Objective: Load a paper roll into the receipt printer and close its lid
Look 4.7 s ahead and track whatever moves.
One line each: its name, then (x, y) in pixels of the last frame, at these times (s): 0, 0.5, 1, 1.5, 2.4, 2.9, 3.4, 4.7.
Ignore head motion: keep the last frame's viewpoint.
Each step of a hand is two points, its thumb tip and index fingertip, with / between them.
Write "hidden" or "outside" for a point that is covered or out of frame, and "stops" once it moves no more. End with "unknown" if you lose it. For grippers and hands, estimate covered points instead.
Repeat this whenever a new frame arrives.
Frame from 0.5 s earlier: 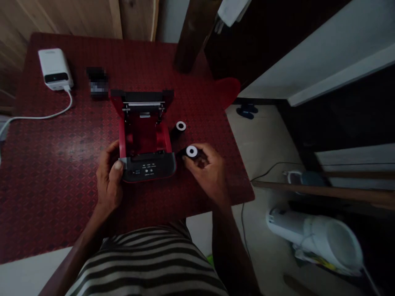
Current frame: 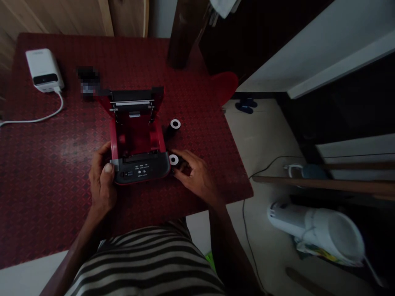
black paper roll with white end: (173, 128) (173, 129) (179, 127) (128, 141) (127, 142) (125, 143) hidden hidden
left hand: (111, 162)/(115, 146) (110, 161)/(116, 145) (111, 161)/(116, 144) (112, 162)/(117, 143) (113, 162)/(116, 144) (83, 88)/(103, 102) (117, 149)/(109, 129) (118, 158)/(117, 145)
right hand: (173, 169)/(165, 155) (174, 138)/(177, 122) (178, 139)/(175, 123) (146, 142)/(131, 144) (146, 145)/(126, 154) (145, 147)/(135, 157) (151, 156)/(140, 158) (147, 177)/(165, 146)

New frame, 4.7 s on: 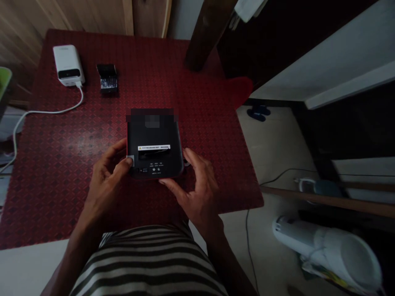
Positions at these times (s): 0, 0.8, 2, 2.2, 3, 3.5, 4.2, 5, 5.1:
black paper roll with white end: (186, 164) (186, 164) (186, 164) (186, 164) (186, 164) (186, 164) (189, 163) (147, 137) (147, 138)
black paper roll with white end: hidden hidden (148, 134) (148, 134) (206, 108) (187, 126) stops
left hand: (134, 153)/(133, 141) (134, 154)/(135, 142) (131, 159)/(130, 132) stops
right hand: (160, 175)/(182, 147) (160, 176)/(181, 150) (151, 131)/(143, 131) (150, 134)/(143, 133) (197, 109)/(209, 106) (178, 131)/(183, 122) (183, 166)/(183, 157) (159, 140)/(149, 140) (160, 137)/(150, 140)

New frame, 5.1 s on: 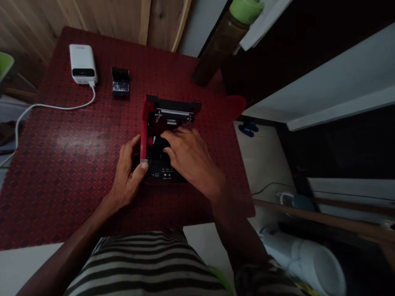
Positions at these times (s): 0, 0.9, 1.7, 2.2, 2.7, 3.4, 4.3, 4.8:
left hand: (145, 162)/(143, 136) (144, 161)/(143, 138) (153, 138)/(144, 118) (153, 150)/(147, 133) (146, 157)/(143, 143) (148, 158)/(143, 144) (145, 163)/(144, 141) (144, 169)/(143, 142)
right hand: (170, 144)/(159, 145) (162, 151)/(158, 159) (179, 161)/(168, 167) (177, 161)/(163, 164) (174, 182)/(195, 153) (164, 179)/(175, 163) (183, 149)/(172, 146) (156, 143)/(160, 157)

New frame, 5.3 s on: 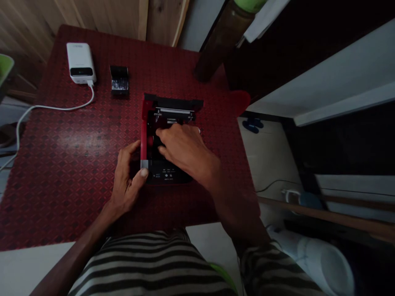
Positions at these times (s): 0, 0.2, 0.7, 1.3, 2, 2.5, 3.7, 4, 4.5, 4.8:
black paper roll with white end: (162, 142) (166, 143) (199, 165) (201, 162) stops
black paper roll with white end: (197, 130) (197, 130) (197, 130) (197, 135) (193, 154) (160, 145) (166, 147) (166, 150) hidden hidden
left hand: (145, 169)/(143, 141) (145, 169)/(143, 142) (145, 167)/(144, 142) (145, 166)/(145, 141) (144, 167)/(143, 142) (145, 168)/(143, 142) (147, 91)/(139, 78) (149, 85)/(154, 106) (154, 148)/(145, 127) (155, 149)/(145, 127)
right hand: (162, 143)/(154, 145) (167, 145)/(163, 143) (190, 167)/(186, 159) (192, 144)/(197, 132) (192, 157)/(186, 144) (170, 145)/(159, 147) (169, 154)/(167, 168) (176, 150)/(164, 157) (176, 166)/(166, 169) (180, 165)/(169, 167)

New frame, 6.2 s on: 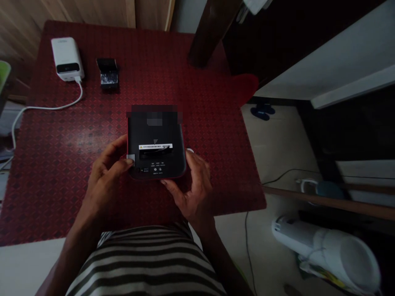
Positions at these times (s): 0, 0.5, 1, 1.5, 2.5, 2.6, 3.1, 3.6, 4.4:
black and red receipt printer with hinged lid: (156, 143) (156, 139) (154, 135) stops
black paper roll with white end: (189, 153) (189, 153) (189, 153) (189, 153) (189, 153) (189, 153) (192, 156) (167, 149) (150, 138)
black paper roll with white end: hidden (155, 140) (154, 140) (151, 137) (189, 122) stops
right hand: (162, 178)/(181, 149) (163, 177)/(182, 148) (155, 138)/(147, 144) (153, 138)/(146, 136) (182, 128)/(187, 117) (190, 134)/(194, 119) (184, 158)/(185, 149) (173, 152)/(168, 138) (158, 134)/(150, 142)

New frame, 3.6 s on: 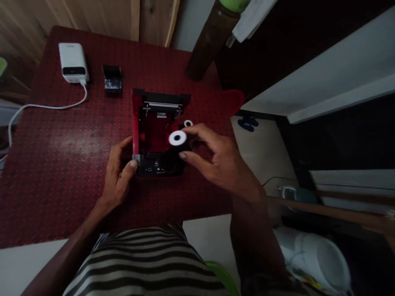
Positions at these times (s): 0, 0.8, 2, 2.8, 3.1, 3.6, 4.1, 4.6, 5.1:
black and red receipt printer with hinged lid: (158, 137) (158, 138) (159, 141) (158, 144) (158, 144) (158, 145) (158, 144) (158, 138) (158, 137)
black paper roll with white end: (177, 146) (153, 140) (157, 140) stops
left hand: (135, 159)/(135, 139) (135, 159)/(134, 139) (144, 115)/(138, 119) (144, 145)/(136, 126) (138, 152)/(135, 135) (139, 155)/(135, 137) stops
right hand: (176, 153)/(172, 140) (159, 138)/(150, 144) (171, 159)/(160, 162) (168, 160)/(160, 161) (173, 175)/(187, 148) (164, 175)/(175, 156) (164, 175)/(176, 155) (185, 147)/(175, 139) (146, 137)/(151, 145)

